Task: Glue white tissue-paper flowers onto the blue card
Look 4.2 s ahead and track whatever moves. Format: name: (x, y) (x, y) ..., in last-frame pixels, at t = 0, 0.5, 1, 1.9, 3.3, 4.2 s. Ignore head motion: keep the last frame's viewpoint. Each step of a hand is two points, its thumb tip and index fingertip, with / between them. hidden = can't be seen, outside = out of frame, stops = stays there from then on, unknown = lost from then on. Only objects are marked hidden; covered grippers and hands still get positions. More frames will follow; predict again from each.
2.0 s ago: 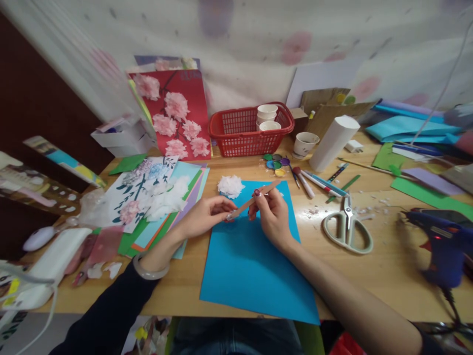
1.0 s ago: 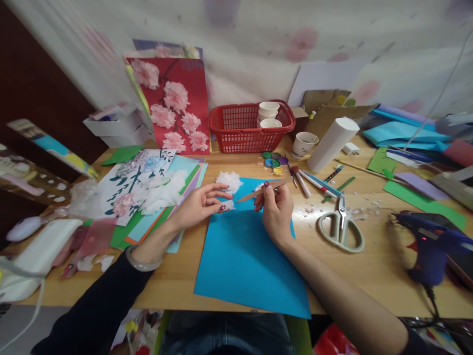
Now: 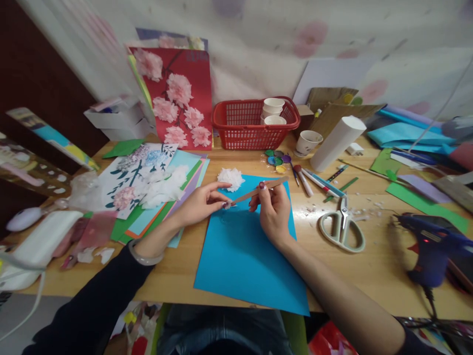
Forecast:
wooden craft stick: (258, 191) (249, 195) (245, 196) (259, 190) (264, 195) (259, 193)
white tissue petal: hidden hidden hidden hidden (147, 173) (192, 177)
left hand: (229, 205)/(233, 187) (226, 202)/(229, 182) (226, 203)/(232, 184) (213, 199)/(226, 185) (143, 172)/(136, 158) (193, 180)/(182, 163)
right hand: (261, 184)/(260, 190) (248, 189)/(248, 195) (243, 194)/(243, 197) (260, 185)/(259, 191) (266, 181)/(263, 194) (264, 179)/(261, 190)

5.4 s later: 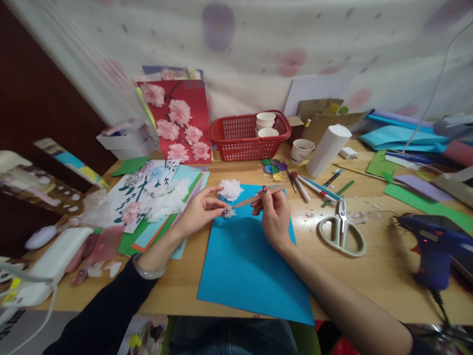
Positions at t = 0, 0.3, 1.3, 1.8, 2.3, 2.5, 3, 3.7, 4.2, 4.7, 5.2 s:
wooden craft stick: (259, 197) (258, 200) (251, 201) (249, 201) (260, 197) (267, 193) (267, 196) (262, 195) (259, 197) (260, 198) (253, 203)
white tissue petal: hidden hidden hidden hidden hidden hidden (179, 191) (235, 208) (232, 211) (229, 211) (233, 218)
left hand: (229, 211)/(224, 190) (233, 211)/(233, 185) (233, 211)/(241, 188) (206, 216)/(223, 195) (190, 193)/(195, 185) (158, 174)/(159, 172) (175, 188)/(170, 173) (231, 211)/(224, 189) (229, 207)/(218, 187) (228, 205)/(219, 188) (233, 219)/(230, 195)
right hand: (264, 186)/(261, 196) (263, 188)/(260, 198) (248, 196)/(249, 203) (246, 196)/(247, 203) (264, 185)/(263, 197) (269, 183)/(267, 195) (269, 184)/(267, 197) (262, 186)/(262, 195) (263, 186)/(263, 196) (262, 187)/(261, 197) (253, 190)/(254, 200)

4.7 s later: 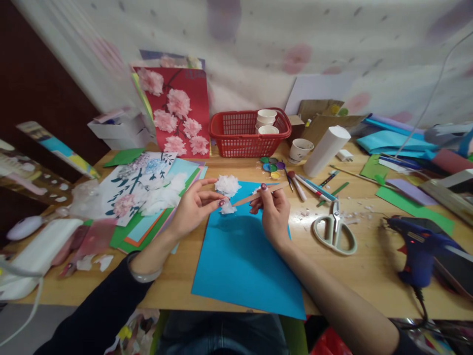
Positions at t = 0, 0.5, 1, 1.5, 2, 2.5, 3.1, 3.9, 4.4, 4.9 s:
wooden craft stick: (259, 195) (251, 200) (249, 201) (255, 197) (243, 203) (239, 205) (238, 208) (244, 201) (253, 194) (252, 192)
left hand: (226, 201)/(217, 183) (231, 215)/(228, 191) (232, 220)/(230, 195) (225, 208)/(223, 189) (222, 210)/(220, 190) (222, 212)/(221, 193) (219, 223)/(224, 195) (216, 208)/(215, 194) (200, 198)/(201, 189) (227, 204)/(229, 208)
right hand: (261, 184)/(260, 194) (252, 187)/(252, 197) (249, 189)/(250, 198) (259, 185)/(258, 195) (241, 196)/(242, 202) (235, 202)/(238, 207) (234, 206)/(235, 213) (245, 194)/(242, 200) (254, 187)/(249, 192) (256, 185)/(249, 190)

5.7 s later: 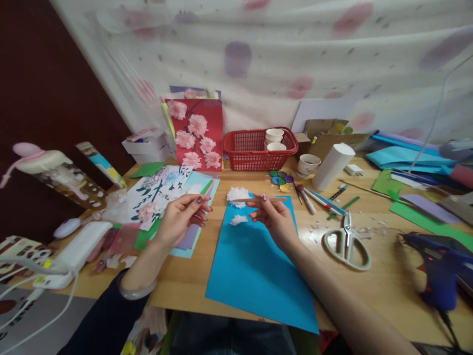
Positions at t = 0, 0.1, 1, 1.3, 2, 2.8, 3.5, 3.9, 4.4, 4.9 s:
wooden craft stick: (259, 200) (250, 206) (264, 201) (262, 204) (265, 234) (279, 206) (287, 188) (287, 189) (282, 210) (277, 211)
white tissue petal: hidden hidden hidden hidden hidden hidden hidden (188, 199) (190, 205) (232, 219)
left hand: (206, 198)/(207, 199) (212, 198)/(212, 203) (174, 217)/(165, 223) (193, 213)/(192, 218) (259, 231)/(248, 252) (245, 220)/(237, 245) (155, 202)/(152, 181) (184, 199)/(188, 198) (192, 201)/(185, 204) (231, 220)/(233, 215)
right hand: (263, 197)/(254, 198) (256, 202)/(247, 202) (270, 194)/(267, 200) (265, 195)/(261, 206) (258, 238)/(250, 240) (275, 220)/(272, 231) (273, 198)/(277, 211) (282, 196)/(275, 197) (304, 195)/(276, 205) (307, 181)/(283, 208)

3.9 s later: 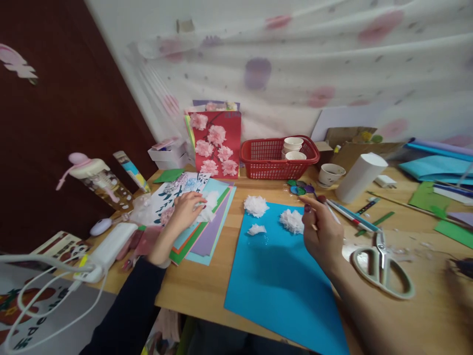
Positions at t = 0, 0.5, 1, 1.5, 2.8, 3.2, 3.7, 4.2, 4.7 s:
wooden craft stick: (310, 201) (306, 224) (300, 224) (297, 230) (289, 235) (282, 238) (291, 235) (289, 234) (295, 236)
white tissue petal: (206, 206) (209, 212) (251, 230) (266, 234) (260, 232) hidden hidden hidden hidden
left hand: (203, 206)/(206, 205) (211, 209)/(204, 211) (250, 230)/(252, 225) (265, 233)/(271, 231) (253, 251)/(256, 218) (250, 258)/(255, 218) (250, 259)/(254, 219) (251, 260)/(254, 220) (207, 199)/(209, 198)
right hand: (305, 209)/(297, 209) (333, 210)/(299, 218) (333, 194)/(306, 221) (311, 204)/(292, 231) (293, 219)/(278, 237) (285, 225)/(275, 241) (300, 215)/(281, 237) (299, 215)/(282, 236) (309, 214)/(288, 238)

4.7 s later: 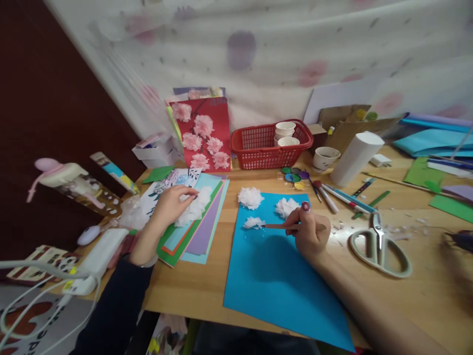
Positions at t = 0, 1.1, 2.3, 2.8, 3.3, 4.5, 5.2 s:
wooden craft stick: (291, 227) (288, 223) (281, 230) (275, 230) (278, 230) (280, 237) (276, 235)
white tissue petal: hidden hidden hidden hidden hidden (200, 201) (215, 204)
left hand: (198, 195)/(200, 194) (256, 226)/(251, 229) (255, 220)/(257, 222) (249, 241)/(253, 208) (250, 244)/(252, 209) (199, 197)/(198, 199) (216, 199)/(213, 200)
right hand: (304, 203)/(284, 229) (297, 205)/(278, 226) (285, 214)/(272, 232) (276, 217)/(270, 234) (282, 214)/(271, 232) (288, 223)/(275, 242) (281, 220)/(270, 238)

